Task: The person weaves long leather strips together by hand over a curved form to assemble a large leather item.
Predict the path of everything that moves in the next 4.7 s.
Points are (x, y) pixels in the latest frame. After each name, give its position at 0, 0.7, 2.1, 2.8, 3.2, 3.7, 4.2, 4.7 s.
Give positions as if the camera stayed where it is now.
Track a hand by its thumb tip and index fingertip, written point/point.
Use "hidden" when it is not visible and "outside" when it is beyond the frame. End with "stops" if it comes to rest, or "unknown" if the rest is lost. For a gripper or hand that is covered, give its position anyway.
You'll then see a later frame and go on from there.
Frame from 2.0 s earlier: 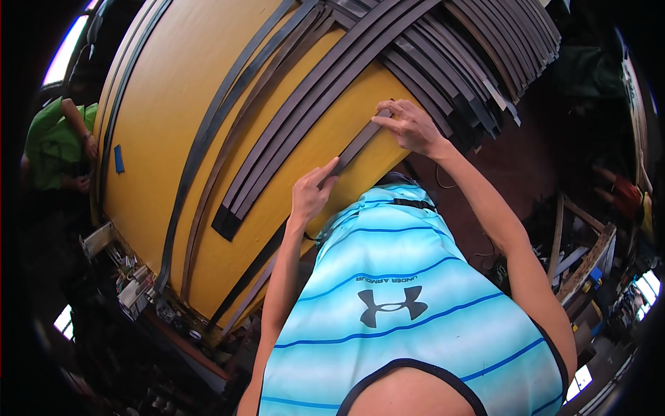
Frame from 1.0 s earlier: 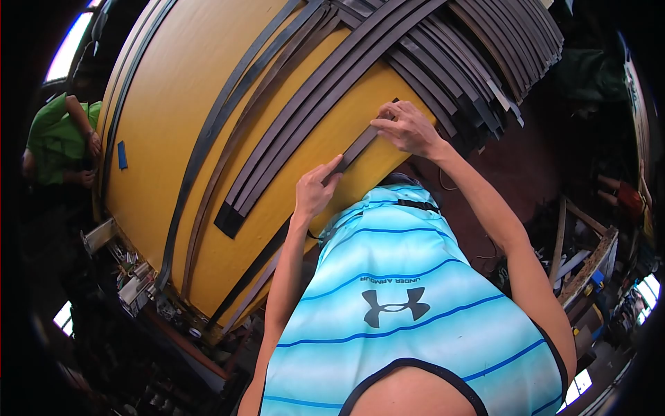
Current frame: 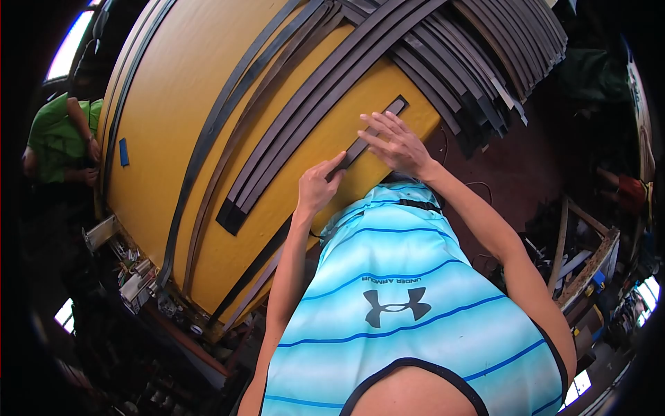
long brown leather strip: (344, 162) (348, 158) (311, 199) stops
long black leather strip: (276, 241) (275, 243) (252, 270) (252, 268) stops
left hand: (343, 173)/(344, 152) (347, 168)/(346, 147) (308, 215)/(307, 194) stops
right hand: (373, 149)/(363, 135) (387, 129)/(388, 101) (358, 155)/(350, 149) (349, 164)/(343, 158) (342, 175)/(336, 167) (341, 176)/(336, 168) (337, 183)/(331, 172) (336, 183)/(330, 172)

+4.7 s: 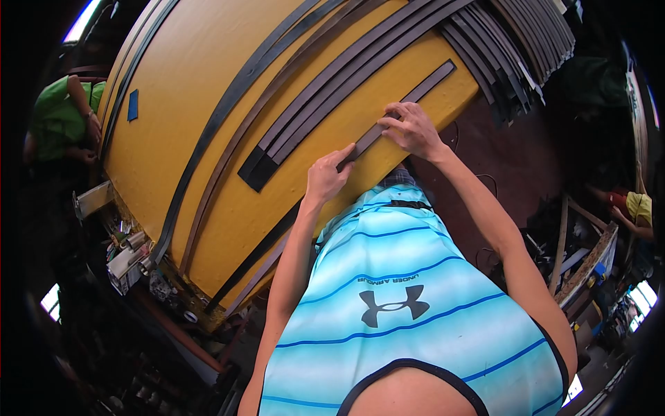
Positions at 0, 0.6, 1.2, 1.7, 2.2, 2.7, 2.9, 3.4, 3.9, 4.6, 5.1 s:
long brown leather strip: (357, 149) (358, 147) (362, 146) (430, 90) (439, 77) (430, 88) (429, 89) (426, 90) (426, 90) (424, 93) (420, 96)
long black leather strip: (286, 223) (286, 221) (286, 222) (330, 180) (353, 151) (325, 179) (331, 176) (337, 169) stops
left hand: (352, 165)/(353, 145) (352, 165)/(352, 145) (352, 164)/(353, 145) (421, 108)/(420, 89) (443, 86)/(440, 70) (407, 117)/(404, 97) (404, 123)/(405, 100) stops
right hand: (386, 134)/(381, 123) (397, 132)/(391, 106) (445, 84)/(438, 68) (513, 43)/(506, 31) (459, 74)/(452, 66) (455, 75)/(448, 70) (454, 76)/(448, 70) (452, 78)/(445, 70) (450, 79)/(444, 71) (444, 87)/(437, 77) (437, 96)/(430, 85)

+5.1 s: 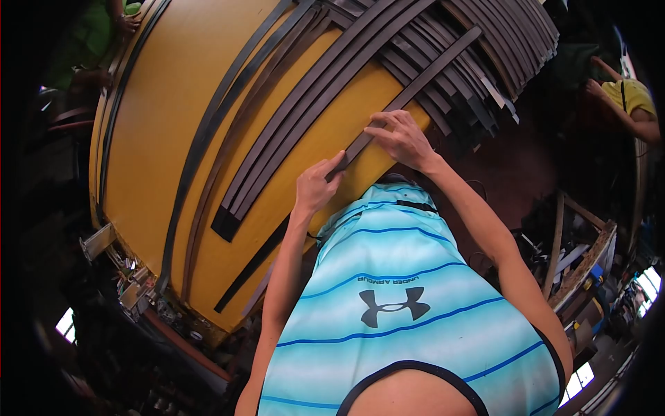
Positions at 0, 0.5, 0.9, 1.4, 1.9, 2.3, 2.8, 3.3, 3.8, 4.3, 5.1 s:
long brown leather strip: (359, 144) (355, 149) (360, 143) (338, 166) (332, 173) (331, 173) (331, 173) (329, 176) (325, 181) (318, 188) (315, 192)
long black leather strip: (277, 235) (278, 236) (279, 235) (245, 274) (249, 270) (248, 271) (248, 272) (251, 268) stops
left hand: (342, 174)/(343, 152) (344, 174)/(343, 151) (342, 173)/(341, 153) (310, 212)/(306, 188) (300, 224)/(298, 204) stops
right hand: (379, 140)/(369, 130) (368, 163)/(357, 138) (390, 131)/(381, 116) (360, 153)/(351, 146) (359, 155)/(350, 149) (355, 155)/(350, 150) (349, 166)/(342, 161) (345, 168)/(339, 164) (339, 174)/(335, 170) (332, 184)/(325, 179) (328, 194)/(316, 185)

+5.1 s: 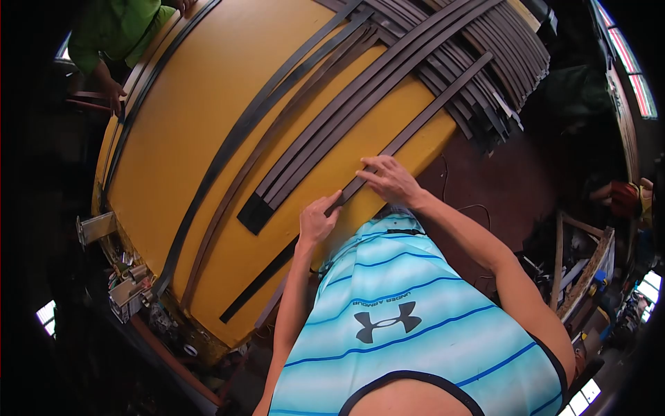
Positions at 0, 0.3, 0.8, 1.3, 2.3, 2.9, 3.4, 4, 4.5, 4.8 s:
long brown leather strip: (359, 182) (365, 176) (386, 157) (416, 126) (456, 93) (442, 103) (442, 103) (438, 106) (436, 108) (433, 110)
long black leather strip: (285, 256) (283, 258) (277, 266) (275, 273) (336, 209) (306, 231) (308, 227) (305, 229) stops
left hand: (340, 209)/(338, 192) (340, 209)/(339, 192) (340, 210)/(340, 193) (338, 211)/(338, 194) (396, 153)/(396, 136) (370, 184)/(364, 167) (363, 191)/(363, 167) stops
right hand: (371, 185)/(361, 173) (359, 212)/(345, 188) (413, 144)/(413, 123) (480, 71)/(477, 78) (435, 114)/(431, 106) (416, 131)/(413, 125) (414, 134)/(412, 127) (413, 138)/(409, 130) (410, 138)/(405, 133) (407, 140)/(403, 135)

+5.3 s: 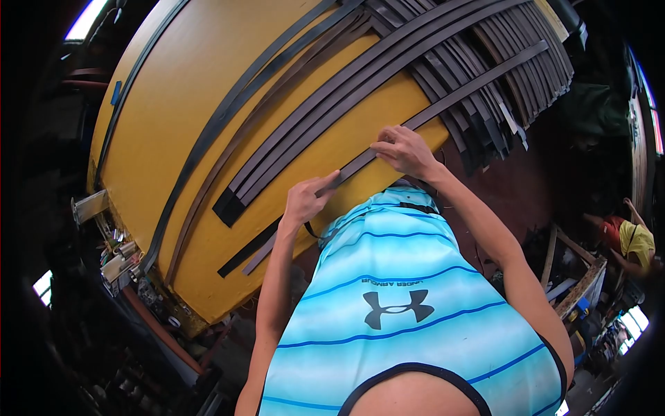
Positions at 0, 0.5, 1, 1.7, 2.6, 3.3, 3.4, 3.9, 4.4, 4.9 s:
long brown leather strip: (418, 121) (417, 121) (417, 121) (407, 128) (403, 132) (399, 135) (399, 135) (399, 136) stops
long black leather strip: (266, 235) (266, 235) (266, 235) (263, 238) (265, 244) (247, 255) stops
left hand: (331, 193)/(338, 173) (332, 193)/(338, 172) (332, 193)/(338, 172) (334, 193)/(338, 172) (349, 186)/(350, 163) (301, 224)/(302, 204) stops
right hand: (380, 156)/(375, 148) (378, 157)/(374, 150) (378, 157)/(374, 150) (356, 188)/(345, 167) (370, 166)/(363, 156) (370, 165)/(359, 161) (369, 164)/(359, 161) (363, 170)/(356, 163) (357, 174)/(352, 167) (355, 173)/(353, 167)

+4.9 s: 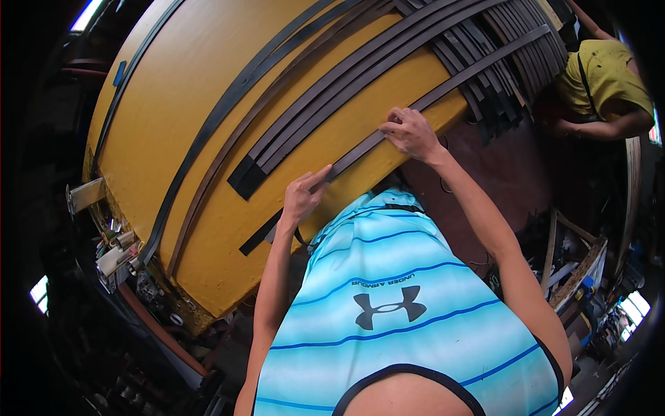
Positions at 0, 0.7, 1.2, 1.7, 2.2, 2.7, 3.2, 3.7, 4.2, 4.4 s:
long brown leather strip: (424, 102) (419, 107) (412, 111) (408, 114) (408, 114) (406, 114) (405, 115) (407, 114) (414, 108) (427, 99)
right hand: (386, 135)/(384, 130) (380, 142)/(376, 136) (370, 148)/(366, 141) unknown

